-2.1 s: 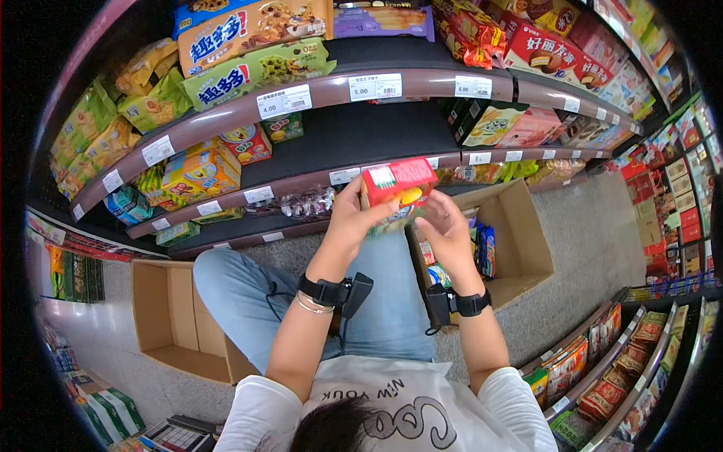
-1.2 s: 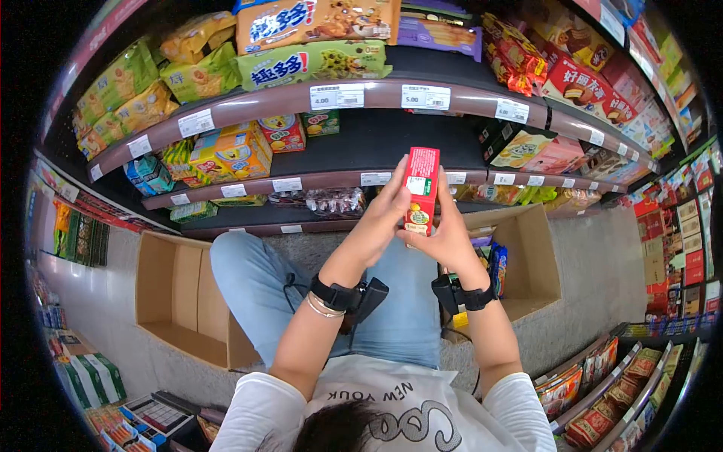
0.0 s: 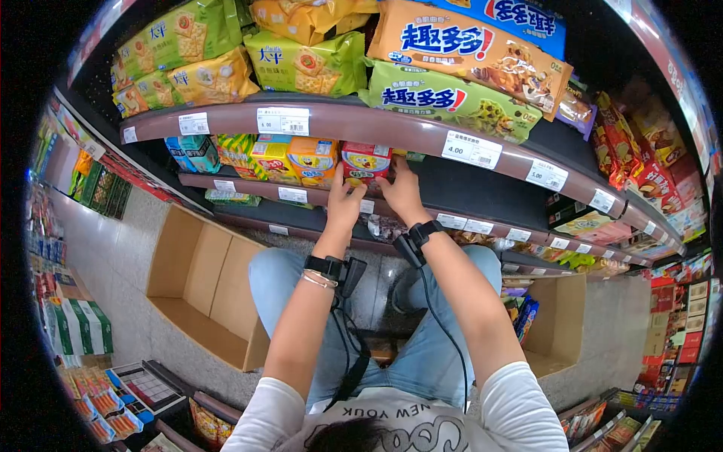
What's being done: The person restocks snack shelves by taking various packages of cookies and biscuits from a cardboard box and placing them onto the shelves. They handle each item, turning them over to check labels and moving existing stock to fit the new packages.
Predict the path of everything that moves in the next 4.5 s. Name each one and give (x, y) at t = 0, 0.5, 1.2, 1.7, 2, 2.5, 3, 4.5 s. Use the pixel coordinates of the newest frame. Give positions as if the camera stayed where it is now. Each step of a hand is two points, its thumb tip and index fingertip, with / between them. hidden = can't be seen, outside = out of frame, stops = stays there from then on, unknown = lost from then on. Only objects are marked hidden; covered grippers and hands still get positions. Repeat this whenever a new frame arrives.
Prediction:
green snack box: hidden hidden hidden hidden (484, 333) (484, 333) (494, 325) (570, 310)
left hand: (363, 186)/(343, 162) (367, 189)/(349, 168) (375, 179)/(358, 170) (482, 213)/(475, 201) (548, 274)/(549, 266) (525, 291)/(523, 289) (518, 295)/(516, 299) (557, 292)/(544, 302)
right hand: (379, 178)/(391, 158) (375, 177)/(391, 158) (402, 187)/(411, 169) (487, 212)/(486, 202) (559, 261)/(555, 257) (527, 293)/(520, 294) (506, 324)/(507, 328) (569, 326)/(569, 324)

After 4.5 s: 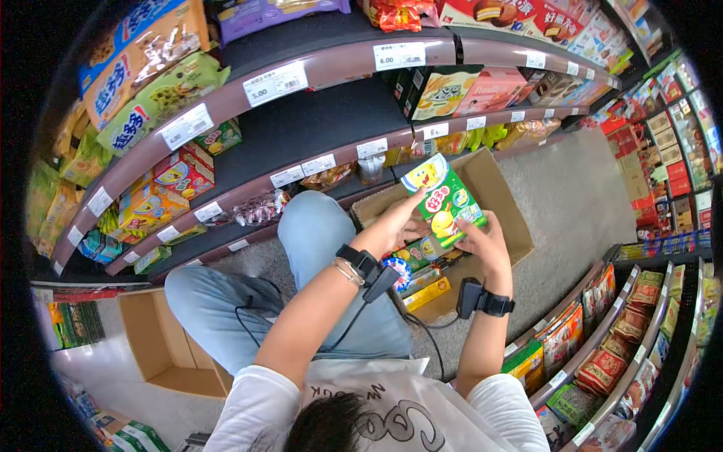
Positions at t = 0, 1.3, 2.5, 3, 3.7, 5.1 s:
green snack box: (444, 201) (284, 209) (248, 211) (199, 217) (218, 158) (216, 147)
left hand: (424, 187)/(429, 204) (328, 219)/(254, 171) (261, 217)/(226, 182) (196, 212)/(186, 195) (216, 180)/(201, 167) (229, 154)/(234, 146)
right hand: (461, 220)/(469, 216) (322, 227)/(322, 193) (271, 230)/(279, 191) (220, 220)/(225, 169) (226, 158)/(232, 129) (244, 144)/(245, 143)

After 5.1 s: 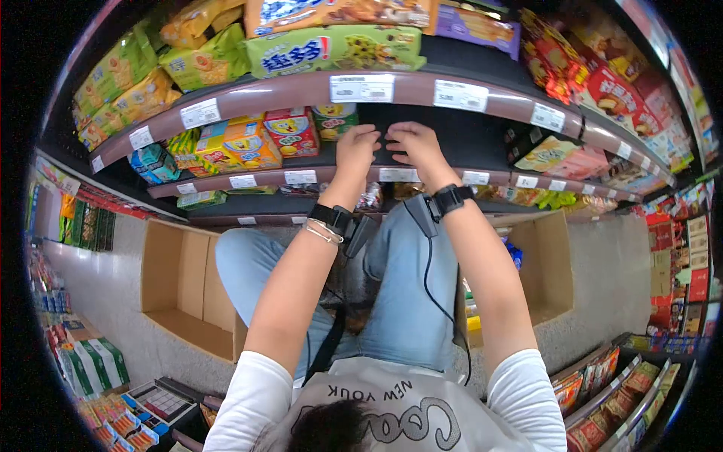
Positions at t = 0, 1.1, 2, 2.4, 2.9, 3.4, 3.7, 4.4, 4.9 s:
blue mini Oreo cup: hidden (438, 305) (471, 277) (519, 262) (529, 255) (530, 233) (530, 233) (525, 201) (464, 135)
left hand: (373, 134)/(376, 127) (488, 243)/(487, 251) (490, 244)/(487, 244) (525, 263)/(525, 244) (518, 282)/(538, 230) (533, 219)/(526, 205) (521, 203)/(527, 204) (521, 198)/(512, 174) (456, 136)/(447, 128)
right hand: (392, 131)/(389, 130) (453, 269)/(451, 270) (484, 276)/(482, 274) (531, 263)/(527, 266) (540, 252)/(533, 249) (543, 235)/(542, 215) (544, 243)/(539, 216) (521, 225)/(539, 190) (462, 157)/(482, 128)

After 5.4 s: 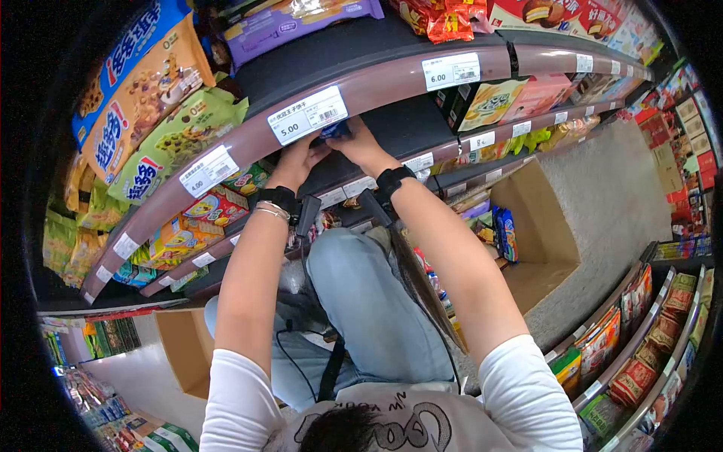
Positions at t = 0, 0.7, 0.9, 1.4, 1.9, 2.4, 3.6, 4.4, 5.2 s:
red snack box: (434, 258) (434, 258) (434, 258) (434, 258) hidden hidden (423, 260) (248, 300) (255, 293)
left hand: (323, 139)/(320, 123) (332, 126)/(334, 123) (420, 160)/(420, 157) (476, 223)/(477, 218) (466, 228)/(465, 227) (467, 221)/(467, 226) (378, 244)/(365, 223) (221, 297)/(224, 274) (258, 304)/(245, 274)
right hand: (328, 140)/(337, 109) (387, 142)/(382, 129) (451, 148)/(445, 139) (471, 220)/(464, 220) (436, 251)/(440, 253) (434, 253)/(443, 252) (461, 289)/(469, 246) (264, 302)/(268, 274) (272, 325)/(270, 289)

